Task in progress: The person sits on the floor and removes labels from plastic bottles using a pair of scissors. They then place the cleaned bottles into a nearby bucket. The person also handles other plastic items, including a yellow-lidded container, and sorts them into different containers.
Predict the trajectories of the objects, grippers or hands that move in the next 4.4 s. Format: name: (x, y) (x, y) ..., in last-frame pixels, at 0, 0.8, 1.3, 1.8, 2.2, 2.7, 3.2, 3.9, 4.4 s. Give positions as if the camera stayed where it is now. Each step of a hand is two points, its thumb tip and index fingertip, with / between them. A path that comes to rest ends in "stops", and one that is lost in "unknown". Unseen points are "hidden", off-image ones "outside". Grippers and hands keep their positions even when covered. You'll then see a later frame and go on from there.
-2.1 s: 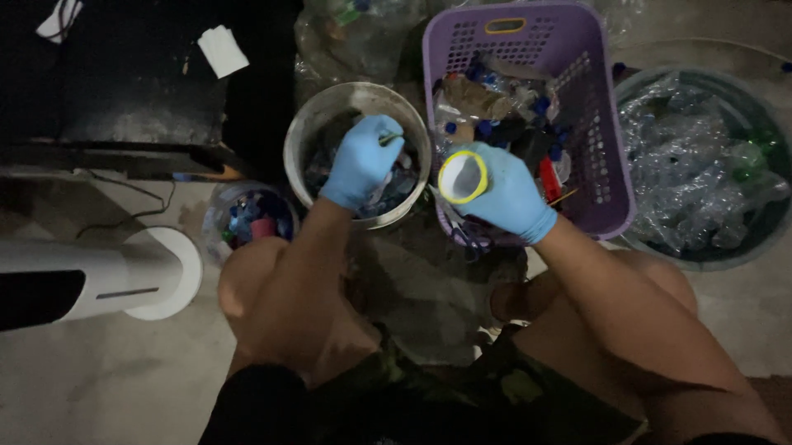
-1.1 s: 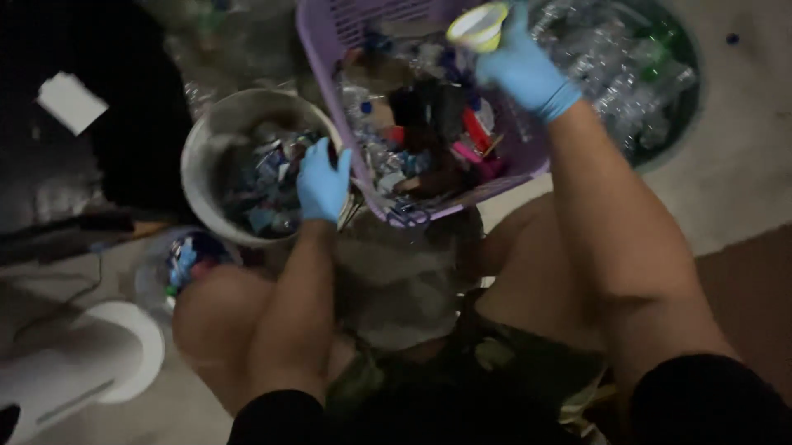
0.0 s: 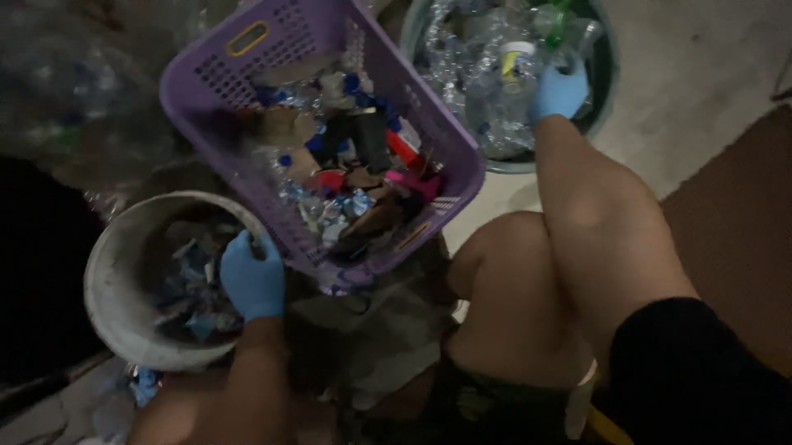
clear plastic bottle: hidden (277, 169) (276, 173) (278, 173) (300, 208) (254, 264) (256, 348) (304, 286) (289, 259)
blue bottle label: hidden hidden hidden hidden hidden hidden hidden (278, 280) (300, 269)
left hand: (261, 237)/(264, 249) (267, 235)/(265, 238) (263, 239)/(257, 238) (280, 229)/(228, 217) (313, 257)/(255, 226) (288, 295)/(247, 259) (287, 352)/(210, 359) (281, 275)/(268, 256) (278, 276)/(274, 282)
right hand: (553, 64)/(563, 51) (316, 201)/(319, 183) (299, 193)/(305, 185) (278, 146)/(302, 150) (313, 211)/(316, 189) (258, 293)/(259, 224) (306, 399)/(299, 375) (303, 304)/(299, 295) (295, 291)/(294, 266)

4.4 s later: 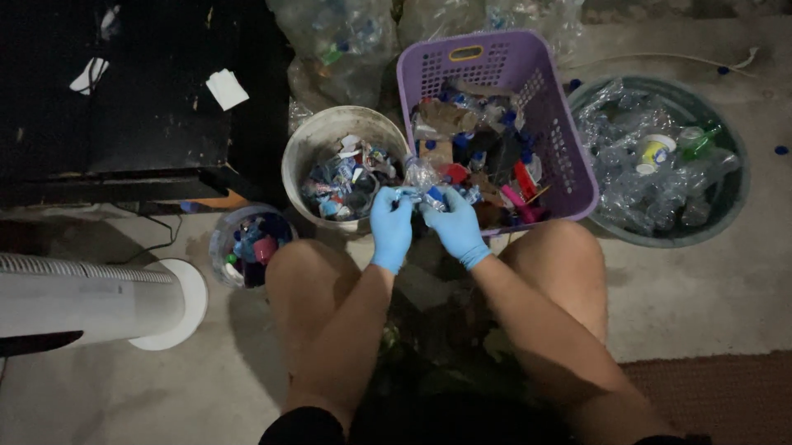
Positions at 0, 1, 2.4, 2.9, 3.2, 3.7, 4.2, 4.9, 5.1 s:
clear plastic bottle: (427, 185) (432, 181) (432, 183) (409, 241) (406, 218) (416, 211) (417, 252) (411, 226) (411, 238)
blue bottle label: (429, 197) (423, 193) (361, 188) hidden hidden hidden hidden hidden hidden
left hand: (410, 195)/(406, 196) (407, 196)/(404, 177) (377, 185)/(365, 184) (391, 185)/(410, 163) (405, 176)/(396, 165) (410, 176)/(399, 178) (409, 225)/(413, 221) (408, 186)/(406, 200) (416, 196)/(415, 206)
right hand: (419, 207)/(427, 192) (426, 201)/(437, 178) (427, 198)/(428, 196) (408, 264)/(402, 262) (410, 251)/(406, 241) (421, 234)/(438, 217) (414, 259)/(418, 279) (406, 241)/(405, 244) (401, 264)/(418, 262)

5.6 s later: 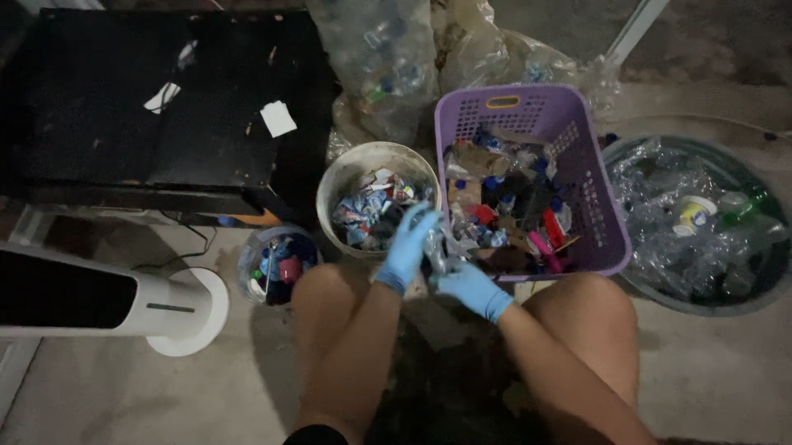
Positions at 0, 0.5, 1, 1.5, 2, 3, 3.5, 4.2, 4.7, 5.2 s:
clear plastic bottle: (436, 247) (488, 200) (661, 196) (629, 229) (639, 211) hidden hidden hidden hidden hidden
dirty brownish plastic bottle: (476, 159) (476, 159) (476, 159) (476, 159) (476, 159) (483, 158) (499, 165) (447, 257) (447, 252) (438, 233)
left hand: (436, 213)/(431, 205) (413, 223)/(402, 214) (427, 239)/(405, 244) (433, 238)/(415, 246) (433, 234)/(419, 244) (439, 234)/(425, 241) (440, 232)/(432, 228) (429, 208)/(444, 205) (446, 204)/(446, 210) (448, 205)/(440, 211)
right hand: (435, 281)/(435, 266) (495, 235)/(501, 225) (641, 221)/(651, 219) (639, 254)/(640, 263) (650, 212)/(664, 210) (495, 170)/(503, 170) (523, 187)/(521, 186) (473, 264)/(447, 258) (441, 270)/(437, 274) (440, 272)/(451, 268)

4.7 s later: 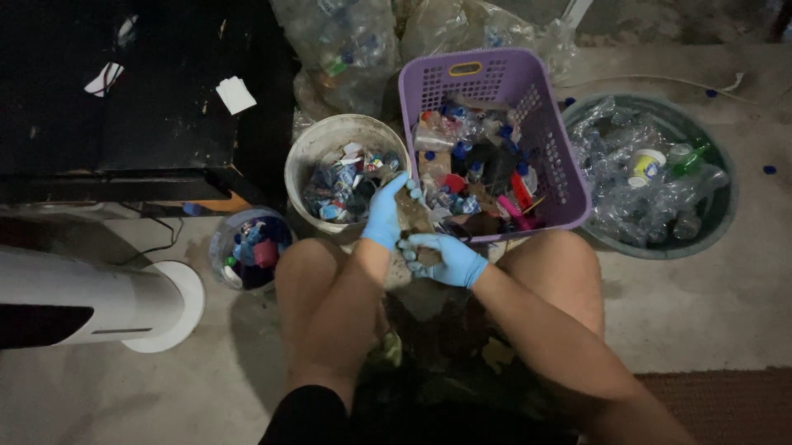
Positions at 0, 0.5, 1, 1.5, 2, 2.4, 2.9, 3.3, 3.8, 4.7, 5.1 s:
dirty brownish plastic bottle: (415, 220) (404, 202) (412, 183) (411, 206) (407, 200) (408, 194) (545, 116) (623, 139) (617, 185) (611, 191) (610, 190)
left hand: (411, 174)/(411, 180) (413, 175)/(406, 181) (386, 152)/(409, 142) (404, 158)/(406, 166) (406, 177)/(400, 185) (401, 160)/(392, 164) (412, 177)/(398, 173) (411, 185)/(399, 194) (409, 188)/(397, 194) (403, 189)/(391, 199) (402, 190)/(393, 196)
right hand: (409, 237)/(406, 241) (409, 241)/(420, 236) (415, 223)/(421, 234) (407, 239)/(411, 240) (418, 234)/(420, 231) (407, 229)/(419, 227) (513, 153)/(524, 152) (603, 165)/(608, 179) (608, 212)/(623, 193) (598, 191)/(622, 169) (593, 177)/(617, 160)

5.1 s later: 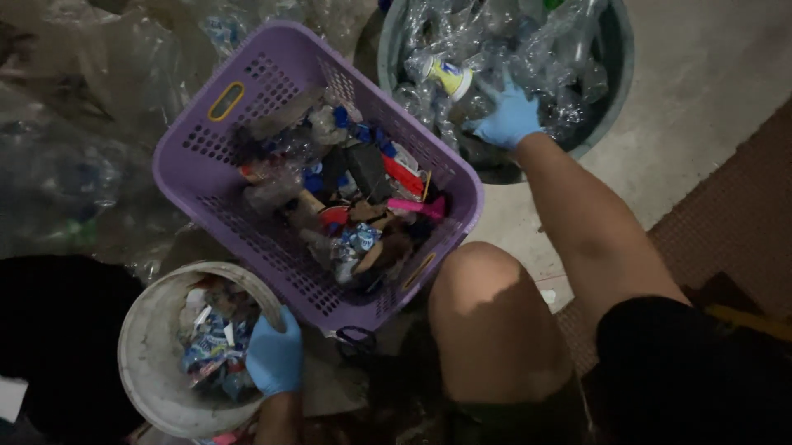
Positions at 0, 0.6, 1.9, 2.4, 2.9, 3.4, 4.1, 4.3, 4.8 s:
clear plastic cup: (272, 189) (272, 189) (278, 204) (358, 107) (520, 58) (533, 75) stops
clear bottle with red cap and red label: (272, 161) (272, 161) (272, 161) (272, 161) (272, 161) (272, 161) (272, 161) (272, 161) (291, 200)
left hand: (285, 312)/(284, 319) (292, 306)/(290, 320) (291, 306)/(282, 306) (296, 307)/(296, 315) (294, 307)/(291, 318) (293, 307)/(290, 314) (300, 306)/(296, 319) (296, 306)/(286, 301) (291, 306)/(290, 307)
right hand: (466, 126)/(478, 80) (458, 106)/(462, 73) (292, 208)/(280, 196) (359, 146)/(365, 77) (524, 100)/(547, 88) (385, 141)/(374, 94) (324, 190)/(288, 137) (318, 186)/(296, 146) (310, 193)/(307, 185)

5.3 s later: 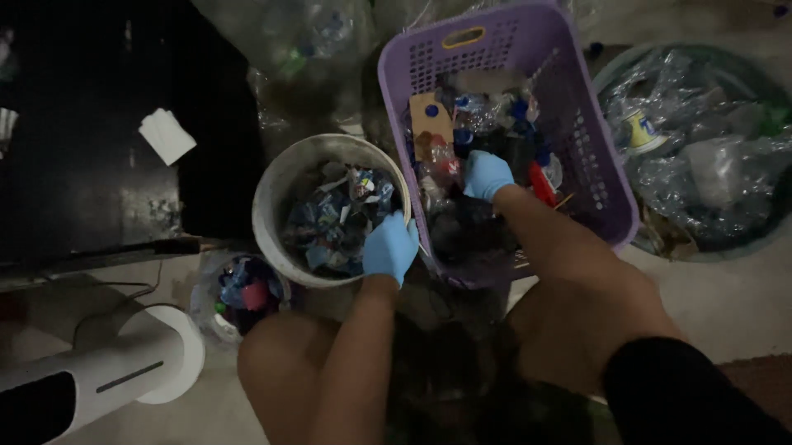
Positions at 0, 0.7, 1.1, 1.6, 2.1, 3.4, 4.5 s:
clear bottle with red cap and red label: (443, 166) (422, 230) (392, 238) (390, 252) (343, 224) (351, 235) (339, 217)
left hand: (412, 222)/(404, 229) (386, 222)/(393, 206) (385, 211)/(387, 209) (372, 215)/(374, 203) (355, 225)/(332, 221) (358, 230)/(336, 216) (354, 221)/(331, 213)
right hand: (468, 180)/(468, 172) (454, 257)/(450, 228) (410, 262)/(406, 242) (430, 280)/(420, 296) (411, 306)/(416, 302) (433, 354)/(438, 347) (422, 314)/(430, 305)

